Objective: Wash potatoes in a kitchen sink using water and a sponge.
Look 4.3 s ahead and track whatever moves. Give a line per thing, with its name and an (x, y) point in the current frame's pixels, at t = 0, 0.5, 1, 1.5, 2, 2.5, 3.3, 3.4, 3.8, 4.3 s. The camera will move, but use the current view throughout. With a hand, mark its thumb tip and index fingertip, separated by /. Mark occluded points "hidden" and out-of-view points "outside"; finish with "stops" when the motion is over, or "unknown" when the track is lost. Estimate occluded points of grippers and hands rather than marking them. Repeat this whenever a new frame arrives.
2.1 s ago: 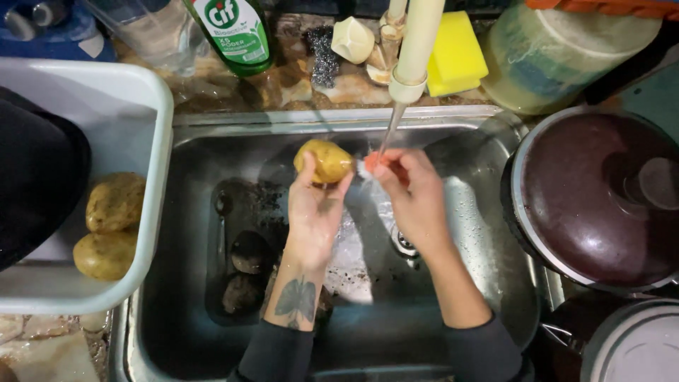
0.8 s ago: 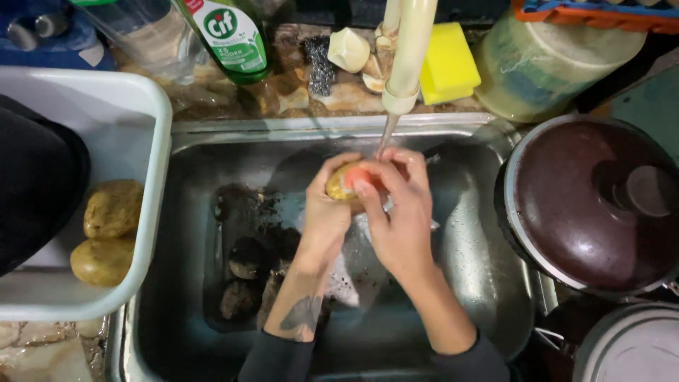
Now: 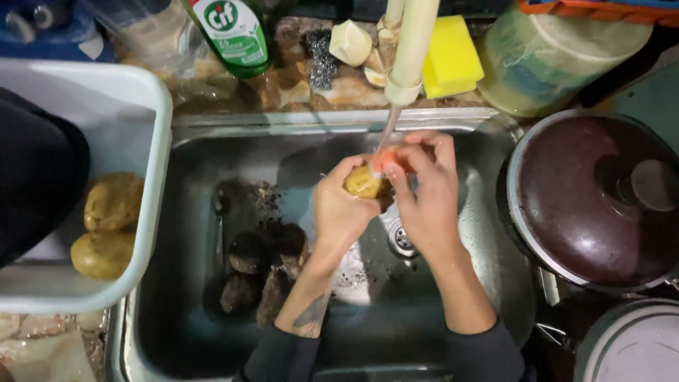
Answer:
yellow potato: (366, 183) (357, 175) (347, 169) (346, 171) (375, 180) (363, 191) (368, 185) (368, 184) (371, 181) (398, 160)
small orange scrub brush: (387, 161) (383, 171) (360, 170) (381, 204) (401, 237) stops
left hand: (379, 194)/(374, 161) (381, 180)/(363, 153) (368, 173)/(362, 150) (319, 153)/(333, 149) (342, 160)/(368, 164) (336, 154)/(378, 165) (373, 161)/(380, 143) (388, 164)/(390, 140) (353, 155)/(384, 151) (364, 157)/(366, 142)
right hand: (381, 168)/(385, 159) (369, 177)/(373, 165) (357, 184)/(358, 168) (399, 189)/(404, 184) (400, 147)/(369, 148) (336, 140)/(352, 148) (387, 152)/(378, 149) (398, 148)/(377, 149) (374, 149)/(367, 150) (385, 147)/(396, 139)

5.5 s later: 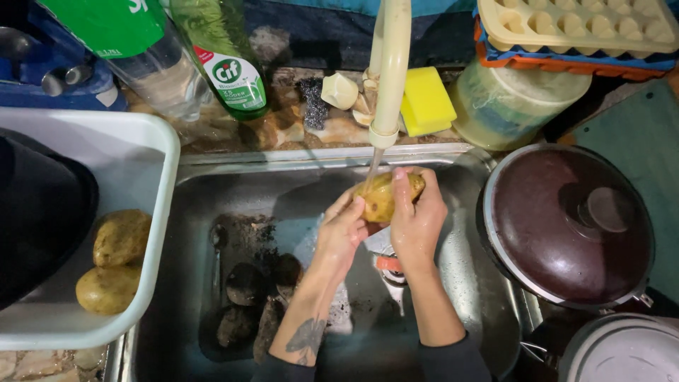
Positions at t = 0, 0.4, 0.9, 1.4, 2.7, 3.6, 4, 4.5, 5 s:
yellow potato: (387, 196) (366, 205) (359, 224) (373, 202) (374, 199) (361, 197) stops
left hand: (358, 196)/(372, 184) (336, 191)/(365, 191) (344, 198)/(367, 218) (358, 196)/(354, 180) (380, 204)/(375, 182) (351, 195)/(342, 172) (328, 189)/(334, 173) (334, 192)/(340, 177) (341, 193)/(340, 177)
right hand: (399, 172)/(404, 176) (392, 185)/(383, 185) (355, 197)/(343, 204) (377, 184)/(375, 184) (402, 179)/(381, 181) (398, 175)/(373, 173) (353, 191)/(368, 178) (352, 206)/(367, 179) (357, 218)/(367, 175)

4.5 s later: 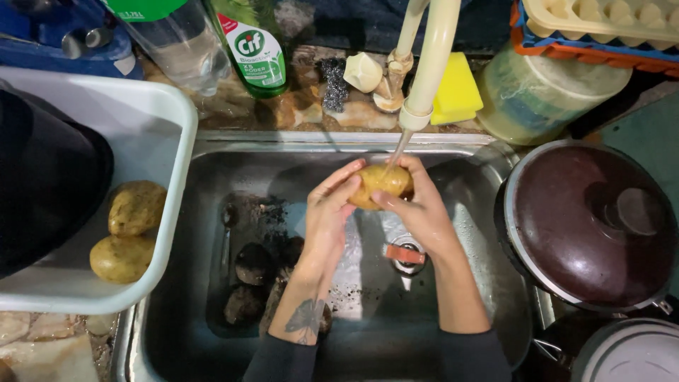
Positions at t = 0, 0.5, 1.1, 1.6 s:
yellow potato: (380, 187) (380, 183) (363, 177) (126, 147)
left hand: (354, 177)/(361, 161) (362, 177)/(361, 161) (348, 178)/(339, 160) (138, 164)/(97, 136)
right hand: (373, 192)/(389, 164) (378, 204)/(390, 161) (398, 175)/(396, 155) (373, 200)/(381, 186)

